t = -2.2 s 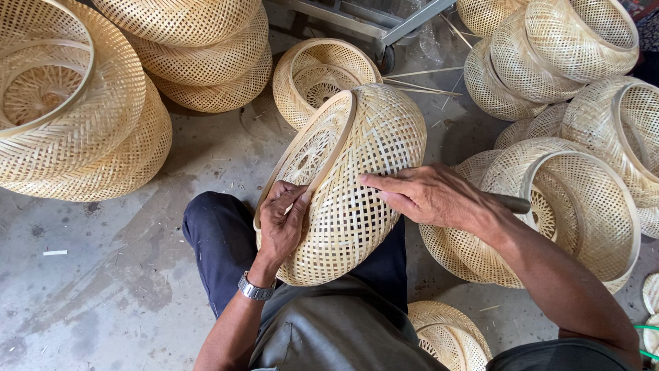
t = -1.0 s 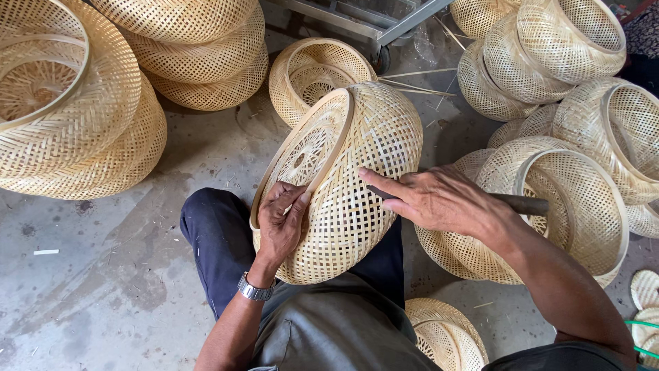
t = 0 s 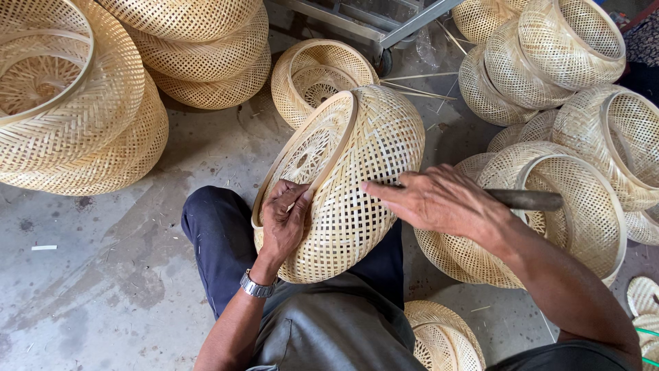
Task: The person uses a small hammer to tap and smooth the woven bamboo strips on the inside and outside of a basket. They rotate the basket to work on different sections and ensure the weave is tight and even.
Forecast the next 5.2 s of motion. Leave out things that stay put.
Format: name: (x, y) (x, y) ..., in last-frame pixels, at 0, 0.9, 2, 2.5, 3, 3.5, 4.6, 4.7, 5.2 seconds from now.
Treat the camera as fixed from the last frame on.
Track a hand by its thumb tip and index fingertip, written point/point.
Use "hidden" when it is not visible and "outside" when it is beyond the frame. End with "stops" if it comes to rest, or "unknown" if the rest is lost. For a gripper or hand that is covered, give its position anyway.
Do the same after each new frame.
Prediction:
round woven bamboo basket: (342, 183) (334, 167) (318, 147) (322, 151) (324, 155) (326, 161) (334, 182) (335, 183) (346, 192)
wooden-handled metal blade tool: (498, 198) (393, 259) (373, 199) (399, 218) (424, 236) (473, 195) (472, 176) (472, 175) (484, 190)
left hand: (310, 194)/(311, 186) (298, 169)/(298, 162) (256, 170)/(259, 161) (257, 173)/(260, 162) (272, 172)/(273, 162) (288, 175)/(289, 166) (302, 186)/(304, 177) (306, 187)/(308, 177) (320, 192)/(323, 183)
right hand: (386, 207)/(361, 188) (397, 194)/(382, 201) (364, 203)/(370, 163) (363, 203)/(359, 177) (411, 170)/(416, 145) (369, 201)/(347, 162) (370, 206)/(342, 185) (372, 207)/(344, 187) (388, 211)/(357, 199)

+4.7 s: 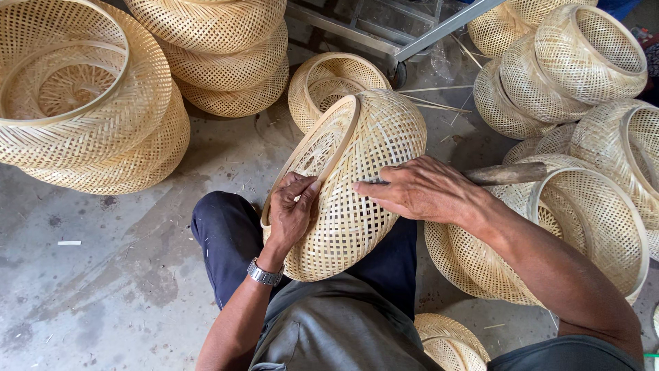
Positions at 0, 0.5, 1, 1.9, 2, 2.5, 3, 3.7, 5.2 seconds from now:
round woven bamboo basket: (346, 183) (356, 192) (358, 195) (353, 190) (354, 190) (351, 190) (349, 191) stops
wooden-handled metal blade tool: (480, 176) (492, 192) (491, 200) (497, 193) (497, 188) (491, 179) (512, 180) (492, 174) (516, 173)
left hand: (318, 187)/(320, 177) (331, 192)/(334, 183) (333, 195)/(337, 190) (329, 194)/(331, 186) stops
right hand: (381, 206)/(355, 186) (397, 211)/(367, 199) (403, 216)/(374, 202) (397, 207)/(371, 179) (395, 204)/(367, 176) (391, 199)/(366, 186) (402, 152)/(379, 125) (385, 197)/(366, 184) (404, 145)/(379, 135)

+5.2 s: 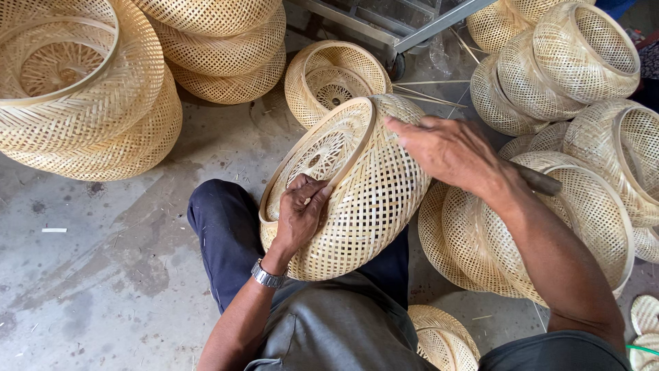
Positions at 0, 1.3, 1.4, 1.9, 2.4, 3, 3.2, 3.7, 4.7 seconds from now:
wooden-handled metal blade tool: (523, 174) (500, 183) (505, 189) (502, 201) (497, 178) (507, 181) (497, 184) (495, 186) (455, 196)
left hand: (328, 190)/(330, 182) (322, 171)/(324, 162) (322, 171)/(323, 162) (318, 171)/(319, 161) (321, 171)/(323, 161) (321, 174)/(322, 165) (320, 173)/(321, 164) (321, 174)/(322, 164) (308, 164)/(310, 157)
right hand: (410, 143)/(385, 132) (393, 208)/(365, 187) (395, 207)/(370, 188) (391, 202)/(370, 168) (384, 200)/(356, 177) (391, 179)/(366, 150) (391, 212)/(360, 180) (385, 213)/(354, 178) (474, 119)/(457, 137)

